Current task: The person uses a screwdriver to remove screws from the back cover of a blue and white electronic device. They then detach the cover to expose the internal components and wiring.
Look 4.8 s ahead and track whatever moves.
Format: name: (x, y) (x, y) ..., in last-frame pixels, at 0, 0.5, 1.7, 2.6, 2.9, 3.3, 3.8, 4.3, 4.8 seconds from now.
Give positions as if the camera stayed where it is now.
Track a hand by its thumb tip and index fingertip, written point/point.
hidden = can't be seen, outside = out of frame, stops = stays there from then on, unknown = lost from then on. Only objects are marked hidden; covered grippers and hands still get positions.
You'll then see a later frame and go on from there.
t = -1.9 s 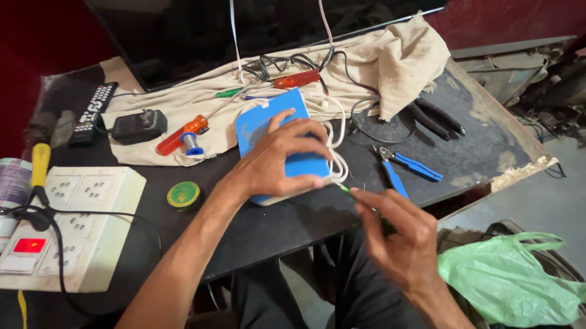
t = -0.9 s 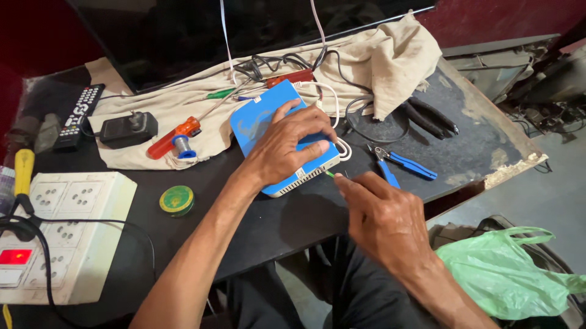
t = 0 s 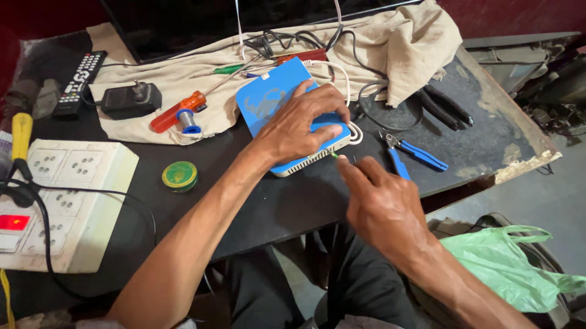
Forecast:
thin green-shafted screwdriver: (348, 170) hidden (388, 158) (366, 160) (362, 153) (360, 136) (360, 137) (359, 156) hidden
left hand: (339, 135)/(341, 122) (342, 136)/(342, 119) (343, 147)/(343, 129) (348, 120)/(344, 104) (347, 119)/(344, 103) (346, 117)/(343, 103) (344, 118)/(340, 104) (348, 120)/(341, 104) (348, 120)/(340, 99)
right hand: (349, 185)/(337, 161) (356, 153)/(346, 142) (375, 156)/(372, 144) (358, 164)/(355, 148) (363, 165)/(350, 149) (373, 143)/(357, 136) (374, 153)/(363, 143) (359, 169)/(349, 149) (370, 127)/(348, 125)

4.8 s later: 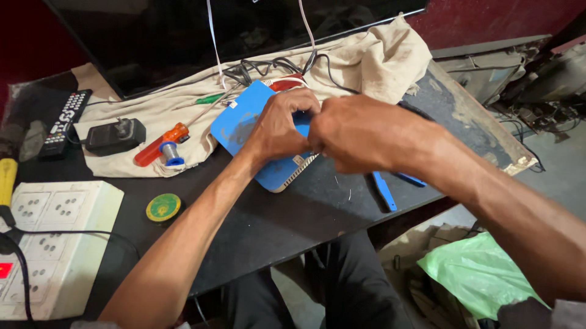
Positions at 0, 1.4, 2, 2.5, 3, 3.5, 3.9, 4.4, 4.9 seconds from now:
thin green-shafted screwdriver: hidden (337, 160) (333, 161) (338, 173) (352, 174) (342, 167) (347, 167) (342, 166) (336, 146)
right hand: (344, 149)/(323, 148) (343, 162)/(325, 155) (353, 173)/(334, 165) (341, 184)/(333, 175) (342, 173)/(335, 164) (342, 177)/(337, 171) (338, 169)/(337, 161) (338, 173)/(335, 164) (336, 152)/(338, 147)

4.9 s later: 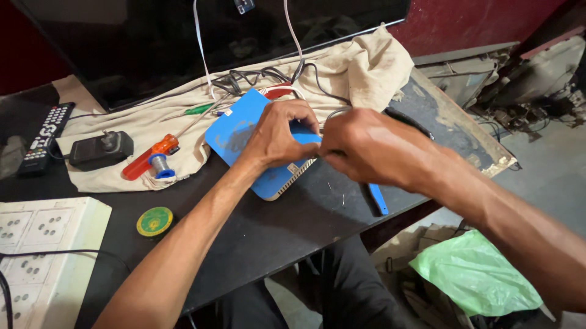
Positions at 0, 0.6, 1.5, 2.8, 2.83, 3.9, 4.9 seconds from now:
blue and white electronic device: (263, 143) (263, 144) (264, 144) (259, 151) (258, 151) (252, 156) (257, 155)
thin green-shafted screwdriver: (331, 152) hidden hidden (365, 133) (343, 123) (192, 157) (192, 157)
green-handled metal screwdriver: (201, 108) (201, 108) (201, 108) (201, 108) (201, 108) hidden (128, 56)
left hand: (318, 140)/(312, 131) (303, 132)/(312, 131) (315, 136)/(318, 122) (320, 141)/(307, 132) (320, 142)/(309, 127) (313, 131)/(305, 124) (320, 134)/(310, 128)
right hand: (333, 158)/(334, 153) (331, 166)/(337, 168) (320, 147)/(325, 147) (345, 143)/(349, 117) (324, 137)/(324, 113) (198, 109)/(188, 108) (161, 75)/(132, 52)

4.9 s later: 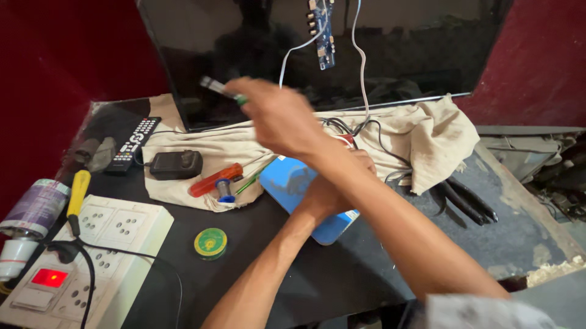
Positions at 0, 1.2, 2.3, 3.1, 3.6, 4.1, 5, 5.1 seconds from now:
blue and white electronic device: (313, 195) (332, 183) (325, 184) (322, 181) (322, 180) (320, 180) (324, 181) (325, 180)
green-handled metal screwdriver: (233, 95) (400, 221) hidden hidden (389, 211) stops
left hand: (379, 186)/(370, 179) (384, 186)/(376, 177) (381, 183)/(371, 171) (382, 172)/(368, 167) (377, 175)/(372, 172) (380, 187)/(367, 176) stops
right hand: (251, 112)/(234, 91) (394, 229)/(390, 213) (402, 208)/(396, 202) (392, 199)/(391, 194) (390, 221)/(398, 216) (388, 220)/(383, 210) (385, 214)/(392, 209) (386, 216)/(391, 208)

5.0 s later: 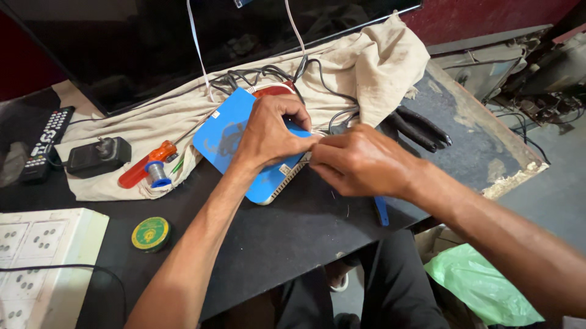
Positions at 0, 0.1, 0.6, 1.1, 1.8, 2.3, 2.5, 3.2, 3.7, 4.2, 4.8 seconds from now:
blue and white electronic device: (254, 145) (255, 144) (255, 147) (249, 149) (244, 136) (255, 134) (249, 147) (252, 147) (250, 148) (246, 143) (245, 144)
thin green-shafted screwdriver: (179, 165) (179, 165) (179, 165) (179, 165) (155, 128) (124, 80) (291, 121) (330, 180) (323, 173) stops
green-handled metal screwdriver: (322, 162) (325, 163) (337, 149) (359, 136) (336, 135) (338, 136) (339, 134) (339, 128) stops
left hand: (315, 136)/(304, 130) (316, 138)/(304, 130) (323, 166)/(324, 145) (327, 165)/(338, 143) (323, 157)/(332, 149) (328, 158)/(329, 149) (325, 152)/(328, 139) (331, 147)/(330, 145) (329, 145)/(330, 137) (325, 146)/(325, 146) (325, 143)/(326, 143)
right hand: (318, 170)/(323, 162) (320, 172)/(322, 162) (337, 159)/(336, 140) (255, 180)/(237, 162) (178, 159)/(182, 158) (133, 100)/(121, 76) (298, 125)/(279, 100) (330, 188)/(322, 175) (316, 174)/(318, 170) (316, 187)/(312, 171) (314, 192)/(311, 174)

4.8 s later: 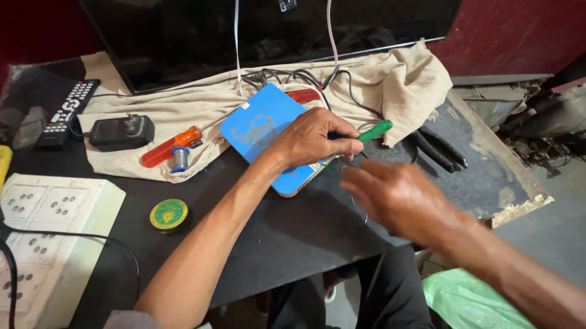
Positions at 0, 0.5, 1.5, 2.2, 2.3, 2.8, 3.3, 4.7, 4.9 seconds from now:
thin green-shafted screwdriver: (355, 175) (349, 182) (337, 194) (339, 196) (340, 196) (338, 198) (331, 175) (343, 181) (344, 183)
left hand: (357, 150)/(356, 150) (348, 154)/(350, 150) (358, 149)/(353, 154) (360, 148)/(356, 150) (360, 148)/(355, 151) (361, 148)/(356, 152) (354, 148)/(357, 138) (355, 149)/(356, 144) (356, 149)/(356, 143)
right hand: (345, 194)/(344, 176) (343, 171)/(346, 159) (337, 207)/(336, 191) (335, 205)/(338, 191) (335, 205)/(337, 190) (331, 206)/(333, 192) (324, 176)/(325, 173) (330, 189)/(334, 181) (332, 191)/(334, 179)

